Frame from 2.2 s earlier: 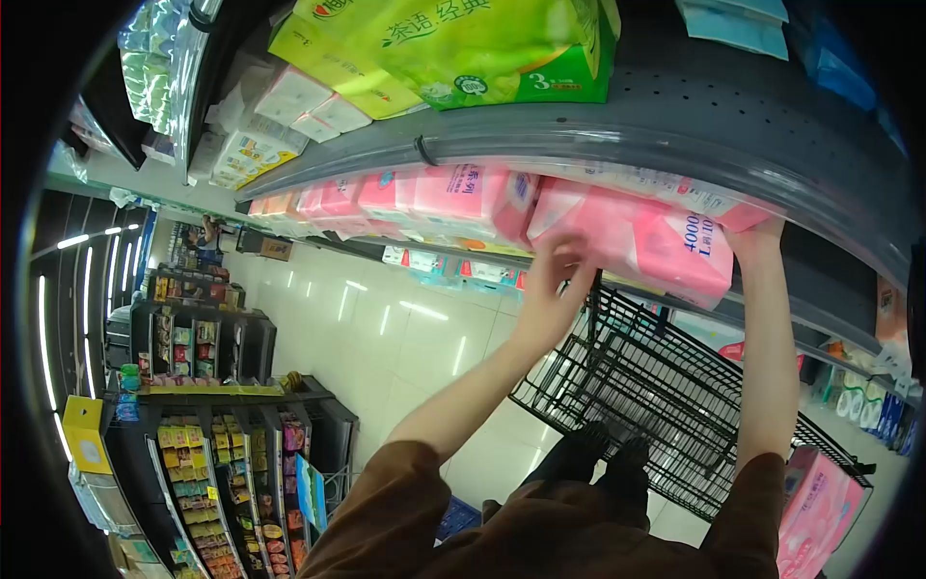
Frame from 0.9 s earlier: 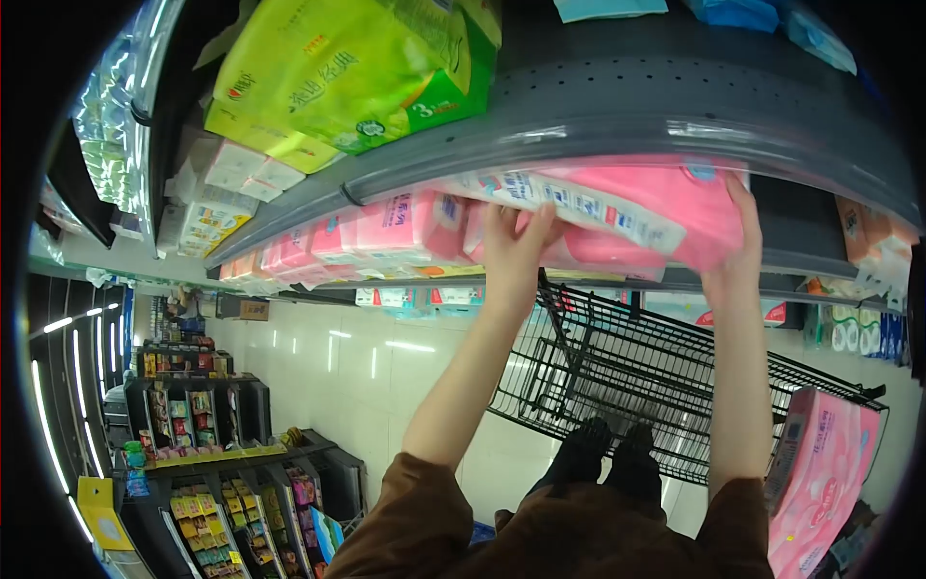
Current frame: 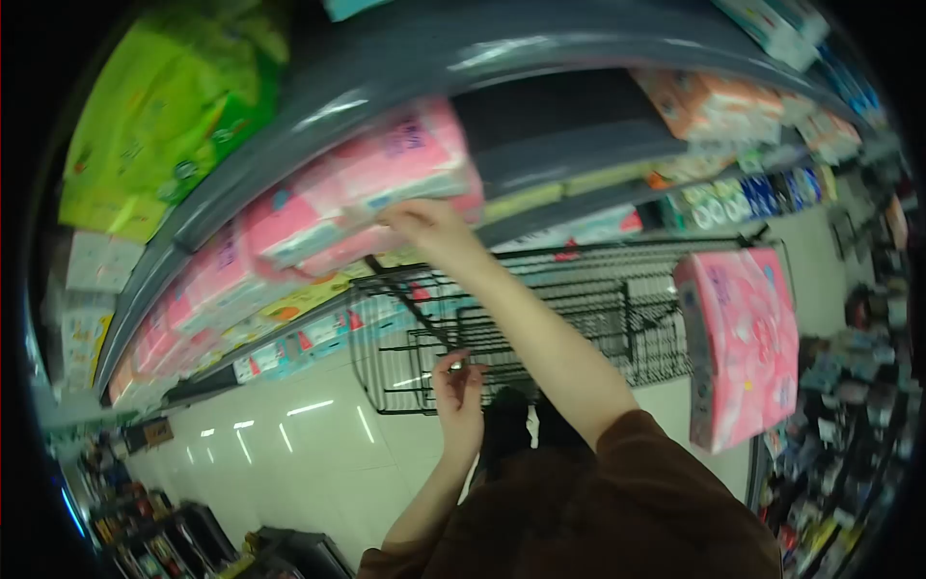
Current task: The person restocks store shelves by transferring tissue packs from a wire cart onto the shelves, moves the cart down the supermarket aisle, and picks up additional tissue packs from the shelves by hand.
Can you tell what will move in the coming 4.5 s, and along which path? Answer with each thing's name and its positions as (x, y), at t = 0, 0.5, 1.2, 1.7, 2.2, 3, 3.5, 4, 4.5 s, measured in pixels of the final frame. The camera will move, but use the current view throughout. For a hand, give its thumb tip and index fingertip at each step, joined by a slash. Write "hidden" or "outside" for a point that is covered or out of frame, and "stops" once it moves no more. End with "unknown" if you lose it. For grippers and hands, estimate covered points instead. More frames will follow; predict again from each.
large pink tissue pack: (398, 162) (381, 169) stops
large pink tissue pack: (741, 345) (741, 345) (731, 348) (645, 209) (553, 132) (556, 117) stops
black wire cart: (557, 326) (557, 326) (557, 326) (557, 326) (557, 326) (597, 310) (605, 307) (592, 324) (615, 326)
left hand: (476, 373)/(463, 355) (592, 448)/(595, 426) (715, 438)/(694, 396) (613, 306)/(584, 286) (601, 399)/(583, 372) (613, 387)/(607, 369) (638, 421)/(635, 397) (599, 453)/(600, 429) (650, 476)/(660, 461)
right hand: (387, 223)/(382, 216) (593, 449)/(581, 434) (782, 410)/(765, 401) (769, 266)/(739, 253) (632, 134)/(650, 120) (662, 394)/(662, 380) (683, 410)/(679, 398) (687, 427)/(682, 411) (653, 504)/(652, 504)

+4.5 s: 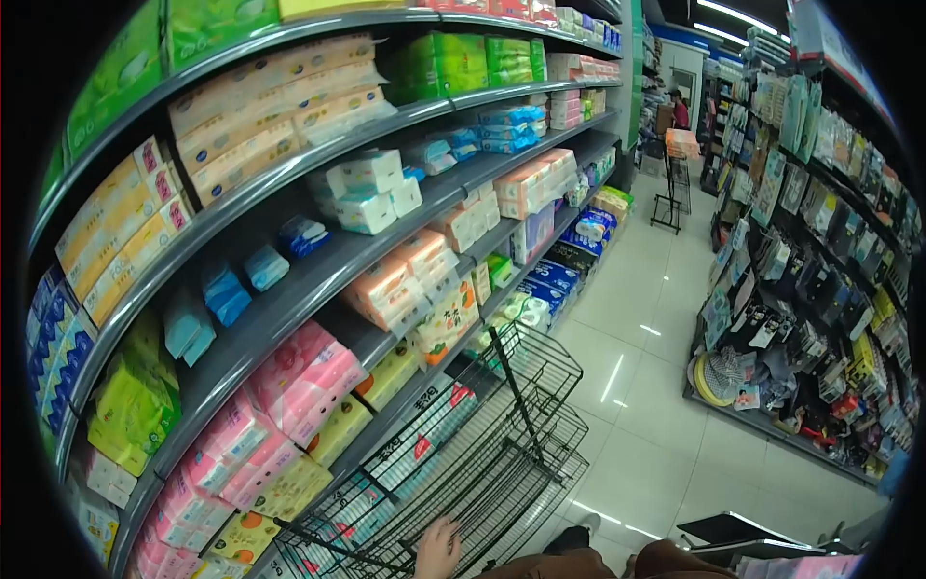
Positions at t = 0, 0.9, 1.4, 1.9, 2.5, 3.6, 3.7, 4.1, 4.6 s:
left hand: (461, 540)/(459, 527) (676, 398)/(679, 394) (647, 318)/(644, 317) (602, 309)/(597, 314) (621, 248)/(619, 253) (638, 205)/(639, 208) (641, 199)/(641, 203) (662, 158)/(662, 162) (679, 148)/(676, 151)
right hand: (627, 560)/(631, 560) (681, 453)/(676, 456) (713, 400)/(710, 406) (694, 328)/(692, 332) (692, 250)/(692, 255) (684, 196)/(684, 200) (687, 197)/(687, 201) (695, 193)/(695, 197) (706, 155)/(706, 158)

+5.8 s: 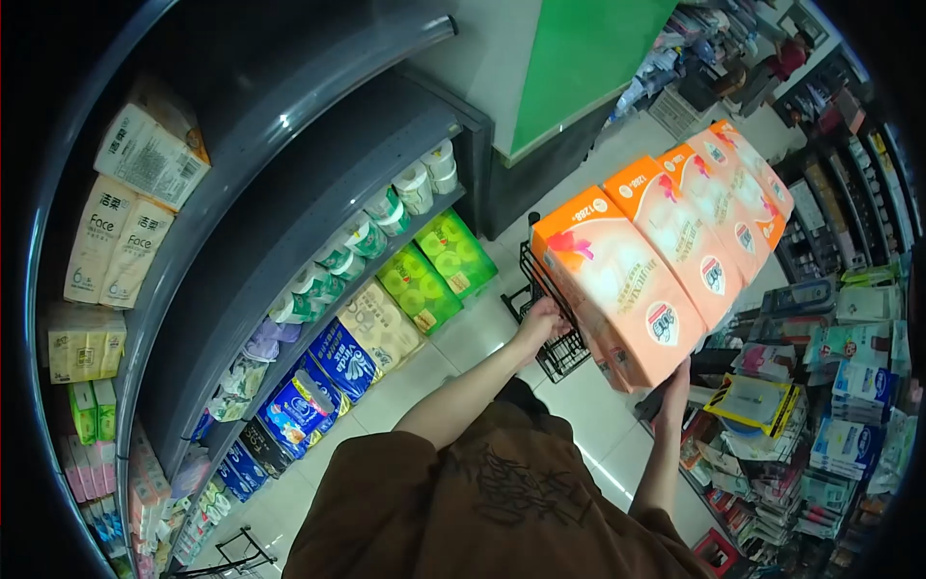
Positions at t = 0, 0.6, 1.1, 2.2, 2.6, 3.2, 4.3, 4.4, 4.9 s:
black wire cart: (564, 318) (549, 231) stops
orange tissue pack: (618, 287) (634, 266) (465, 256) (399, 111) (412, 120) stops
orange tissue pack: (596, 347) (596, 347) (596, 347) (621, 306) (555, 225) (393, 98) stops
orange tissue pack: (676, 239) (676, 239) (676, 239) (676, 239) (676, 239) (676, 239) (691, 253) (690, 260) (631, 295)
left hand: (561, 318)/(565, 307) (570, 315)/(600, 309) (458, 312)/(470, 303) (385, 128)/(372, 129) (399, 261)/(387, 250) (402, 426)/(394, 421) (588, 329)/(593, 321) (605, 331)/(609, 317) (587, 370)/(570, 325)
right hand: (684, 356)/(668, 348) (690, 349)/(687, 370) (558, 332)/(558, 335) (673, 362)/(669, 350) (647, 293)/(624, 278) (411, 94)/(420, 100) (720, 311)/(707, 325) (702, 327)/(689, 340) (742, 359)/(731, 335)

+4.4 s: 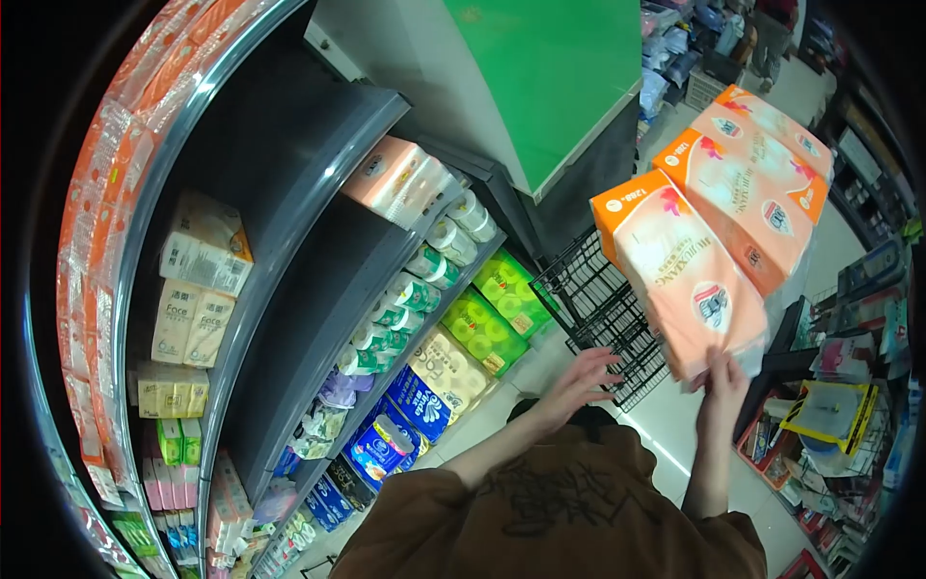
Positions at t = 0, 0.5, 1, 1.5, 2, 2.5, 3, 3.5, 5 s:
orange tissue pack: (680, 272) (607, 327) (417, 338) (353, 268) (362, 247) (371, 246) stops
orange tissue pack: (678, 297) (678, 297) (672, 271) (672, 270) (621, 299) (387, 279) (349, 238) stops
orange tissue pack: (732, 207) (732, 207) (732, 207) (732, 207) (732, 207) (732, 207) (732, 207) (732, 207) (725, 237)
orange tissue pack: hidden (724, 244) (724, 244) (724, 244) (724, 244) (724, 244) (724, 244) (724, 244) (697, 278)
left hand: (598, 369)/(610, 352) (572, 413)/(567, 365) (436, 412)/(422, 392) (346, 298)/(342, 288) (339, 256)/(346, 254) (348, 315)/(347, 307) (379, 398)/(381, 390) (421, 380)/(425, 374) (531, 367)/(534, 359)
right hand: (716, 349)/(703, 367) (760, 386)/(749, 355) (733, 314)/(715, 306) (733, 326)/(720, 318) (707, 392)/(701, 366) (452, 314)/(459, 303) (345, 252)/(352, 256) (450, 358)/(449, 353) (711, 346)/(711, 334)

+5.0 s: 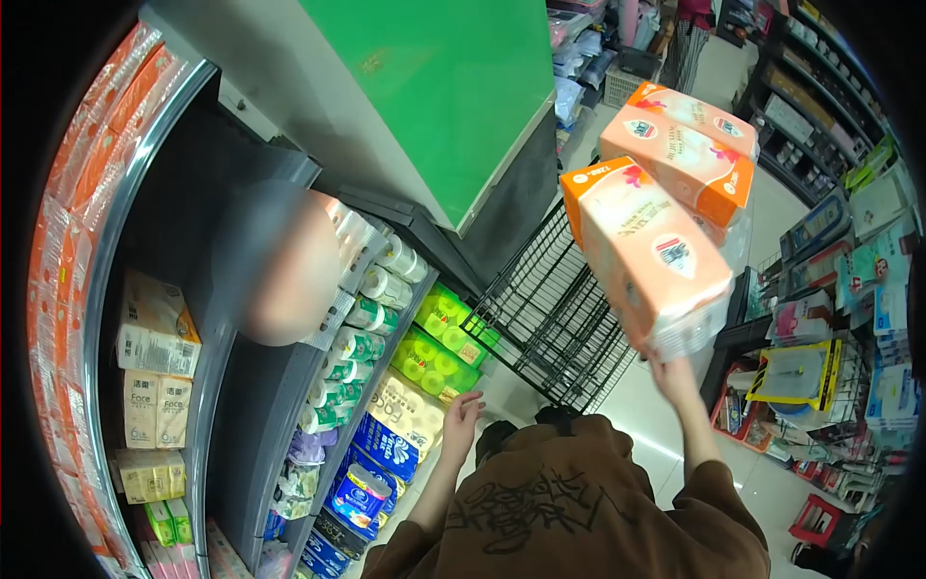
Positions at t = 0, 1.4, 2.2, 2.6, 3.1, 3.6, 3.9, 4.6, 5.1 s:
orange tissue pack: (648, 243) (556, 338) (331, 439) (273, 489) (279, 514) (253, 453) (257, 379) (274, 358) (256, 362)
orange tissue pack: (625, 289) hidden (378, 361) (296, 397) (268, 379) (290, 375) stops
left hand: (476, 403)/(479, 395) (555, 408)/(542, 380) (364, 514)/(356, 474) (308, 529)/(311, 510) (310, 539)/(309, 530) (268, 486)/(262, 470) (238, 399)/(245, 388) (238, 359)/(246, 349) (385, 423)/(379, 411)
right hand: (650, 351)/(648, 340) (619, 379)/(615, 370) (392, 440)/(400, 383) (296, 396)/(297, 377) (269, 410)/(265, 406) (383, 442)/(381, 433) (439, 434)/(443, 425) (446, 430)/(449, 420) (474, 429)/(476, 413)

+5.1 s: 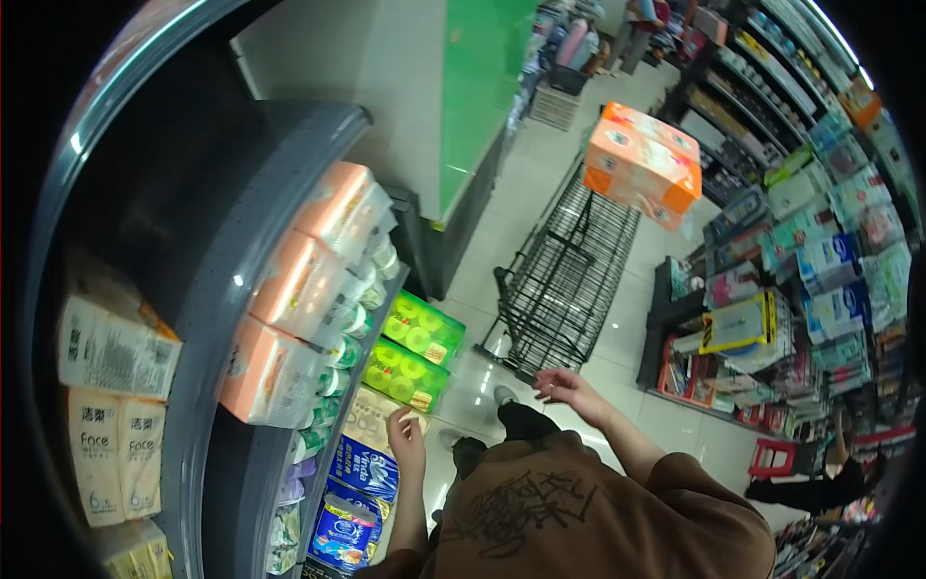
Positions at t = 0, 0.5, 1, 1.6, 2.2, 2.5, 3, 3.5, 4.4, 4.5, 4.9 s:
orange tissue pack: (644, 159) (644, 159) (639, 163) (632, 166) (637, 204) (631, 264) (611, 281) (612, 285) (375, 558) (347, 561) (282, 495)
orange tissue pack: (637, 193) (637, 193) (631, 192) (628, 195) (624, 237) (605, 324) hidden hidden (377, 488) (347, 498) (370, 524)
left hand: (416, 422)/(406, 409) (443, 464)/(447, 465) (488, 471)/(480, 469) (492, 492)/(489, 493) (494, 443)/(492, 438) (565, 342)/(555, 328) (627, 300)/(585, 277) (618, 300)/(588, 289) outside/(387, 570) outside/(362, 574) (266, 547)/(266, 518)
right hand: (547, 389)/(539, 377) (683, 259)/(679, 251) (681, 211)/(676, 210) (681, 200)/(673, 203) (660, 249)/(656, 261) (645, 345)/(639, 352) (706, 269)/(689, 253) (655, 289)/(632, 287) (429, 539)/(388, 507) (391, 543)/(350, 512) (296, 478)/(292, 473)

